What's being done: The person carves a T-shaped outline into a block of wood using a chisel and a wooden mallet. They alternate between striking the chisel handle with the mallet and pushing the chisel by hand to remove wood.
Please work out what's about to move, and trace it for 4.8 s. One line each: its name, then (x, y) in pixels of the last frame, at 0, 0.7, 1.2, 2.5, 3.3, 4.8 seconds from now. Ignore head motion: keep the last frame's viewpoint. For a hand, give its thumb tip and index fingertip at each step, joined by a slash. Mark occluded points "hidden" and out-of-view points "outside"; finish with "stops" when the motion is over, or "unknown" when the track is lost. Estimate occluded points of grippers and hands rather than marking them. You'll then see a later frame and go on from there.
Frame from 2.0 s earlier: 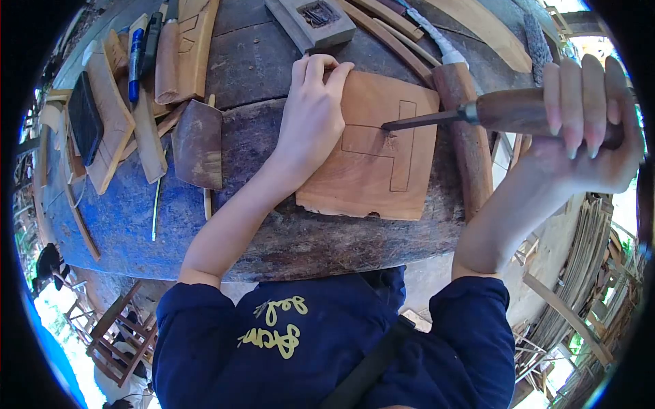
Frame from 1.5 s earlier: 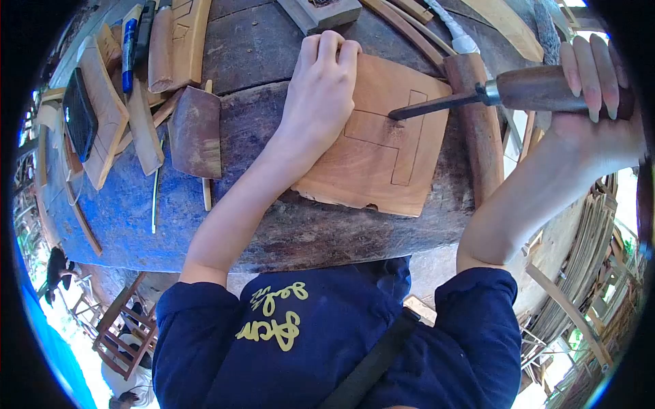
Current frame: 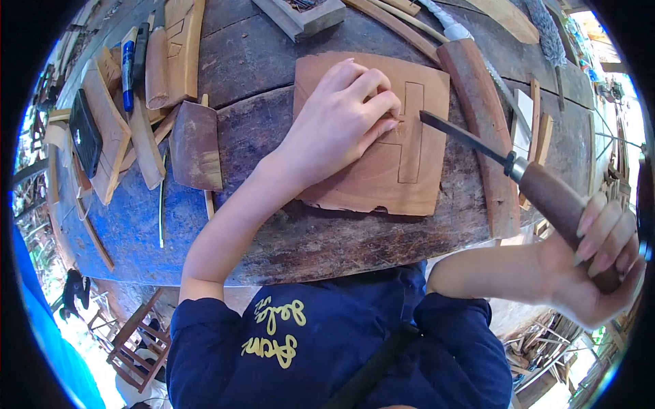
wooden-handled chisel: (530, 178) (533, 155) (502, 142) (610, 137) (594, 170) (596, 174)
left hand: (390, 124)/(390, 111) (375, 70)/(369, 71) (368, 71)/(364, 68) (629, 216)/(639, 182) (597, 223)/(586, 207) (594, 222)/(571, 208)

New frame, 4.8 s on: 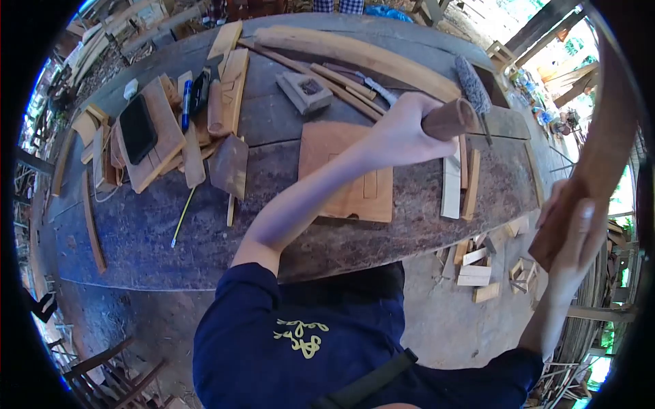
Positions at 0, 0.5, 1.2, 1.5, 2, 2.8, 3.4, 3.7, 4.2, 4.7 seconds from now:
wooden-handled chisel: (440, 123) (438, 120) (436, 118) (436, 120) (437, 122) (436, 127) (438, 129) (438, 129) (433, 132) (419, 127)
curved wooden club mallet: (606, 143) (606, 166) (530, 115) (493, 110) (504, 116) (498, 114) (571, 124) (499, 119) (430, 187) (419, 174)
left hand: (455, 143)/(438, 143) (453, 141)/(436, 142) (452, 140)/(437, 140) (452, 140)/(435, 143) (453, 142)/(438, 143) (449, 147)/(435, 146) (450, 150)/(433, 148) (449, 152)/(433, 149) (449, 153)/(438, 151) (339, 133)/(342, 116)
right hand: (585, 203)/(571, 166) (597, 195)/(568, 184) (531, 197)/(532, 167) (503, 201)/(516, 164) (514, 208)/(523, 183) (516, 216)/(530, 178) (546, 208)/(556, 186) (498, 208)/(500, 205) (435, 213)/(449, 205) (449, 130)/(434, 110)

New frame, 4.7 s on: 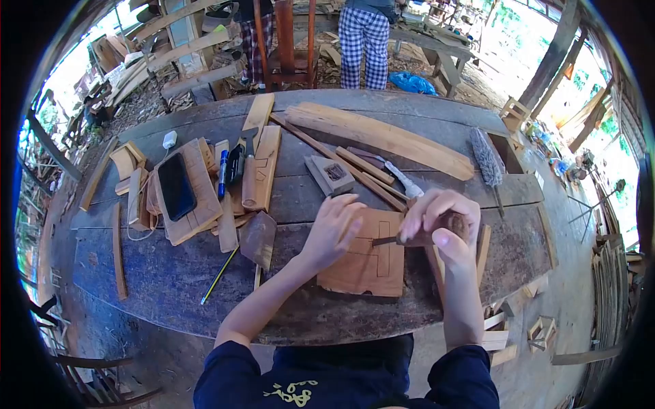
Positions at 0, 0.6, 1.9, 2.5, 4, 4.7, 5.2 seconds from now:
wooden-handled chisel: (414, 236) (417, 228) (464, 248) (450, 250) (434, 237) (424, 252) (413, 290)
wood block with T-shaped outline: (363, 253) (365, 250) (361, 243) (362, 240) hidden (360, 251) (367, 280)
left hand: (357, 222)/(361, 206) (336, 222)/(343, 206) (347, 228)/(354, 212) (360, 252)/(369, 234) unknown
right hand: (437, 239)/(429, 219) (479, 236)/(470, 234) (523, 236)/(518, 238) (515, 256)/(505, 249) (514, 228)/(472, 220) (489, 268)/(469, 250) (452, 363)/(447, 313)

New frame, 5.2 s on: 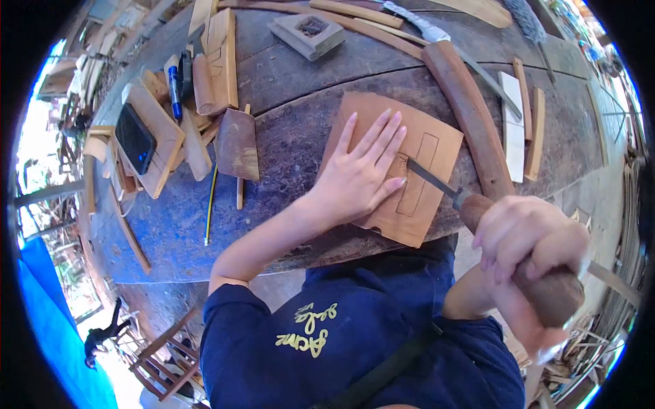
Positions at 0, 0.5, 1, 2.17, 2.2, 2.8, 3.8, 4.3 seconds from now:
wooden-handled chisel: (473, 209) (531, 321) (552, 279) (551, 224) (549, 226) (512, 182) (502, 133) (501, 143)
wood block with T-shaped outline: (391, 167) (402, 209) (402, 210) (396, 198) (396, 198) (393, 198) stops
left hand: (403, 186)/(401, 131) (421, 277)/(429, 236) (417, 264)/(423, 240) (413, 262)/(418, 246) stops
right hand: (520, 381)/(535, 273) (550, 383)/(548, 312) (622, 248)/(593, 249) (550, 204)/(545, 210) (553, 206)/(547, 211) (496, 212)/(495, 187) (474, 113)/(469, 159) (482, 118)/(464, 164)

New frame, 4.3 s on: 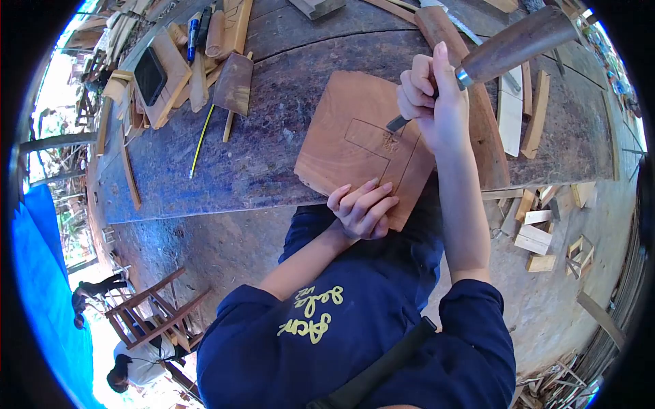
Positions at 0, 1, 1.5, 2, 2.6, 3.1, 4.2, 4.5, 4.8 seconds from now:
wooden-handled chisel: (472, 72) (435, 105) (419, 111) (442, 98) (438, 42) (480, 4) outside stops
wood block with T-shaped outline: (366, 146) (363, 145) (365, 140) (363, 140) (347, 96) stops
curved wooden club mallet: (479, 104) (479, 104) (479, 104) (479, 104) (479, 104) (479, 104) (453, 78) stops
left hand: (384, 215)/(392, 197) (384, 213)/(392, 196) (385, 217)/(388, 198) (389, 222)/(391, 197) (400, 145)/(335, 79) (507, 26)/(482, 18) outside stops
right hand: (446, 44)/(433, 94) (376, 76)/(399, 131) (367, 86)/(391, 132) (393, 77)/(410, 123) (393, 33)/(386, 75) (400, 54)/(374, 57) (463, 134)/(486, 84) (465, 132)/(491, 81) (464, 125)/(491, 80)

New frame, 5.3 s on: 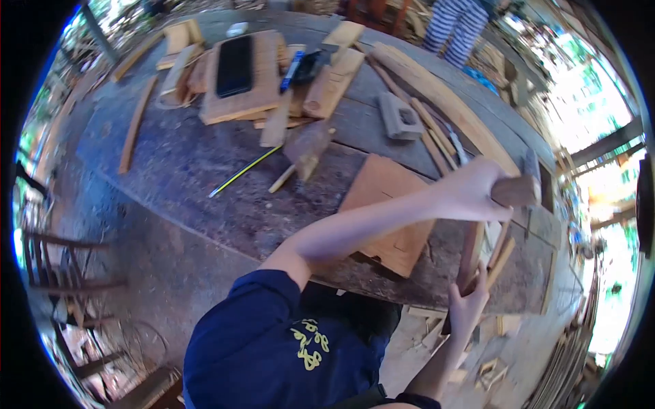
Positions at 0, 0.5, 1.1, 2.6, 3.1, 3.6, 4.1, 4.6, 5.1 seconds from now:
wooden-handled chisel: (506, 191) (501, 193) (501, 195) (486, 206) (489, 208) (492, 206) (482, 174) (467, 154) (468, 156)
curved wooden club mallet: (472, 245) (627, 256) (555, 222) (576, 267) (574, 236) (570, 321) (574, 315) (578, 293) (573, 292)
left hand: (505, 215)/(496, 208) (505, 215)/(494, 207) (507, 216)/(488, 209) (487, 237)/(478, 226) (490, 237)/(478, 225) (490, 234)/(481, 223) (489, 204)/(479, 197) (495, 168)/(485, 168) (491, 176)/(477, 178)
right hand: (459, 288)/(484, 264) (570, 311)/(600, 295) (536, 296)/(563, 257) (551, 285)/(568, 267) (545, 296)/(575, 272) (567, 306)/(593, 278) (595, 263)/(633, 259) (564, 295)/(582, 278) (553, 299)/(569, 283)

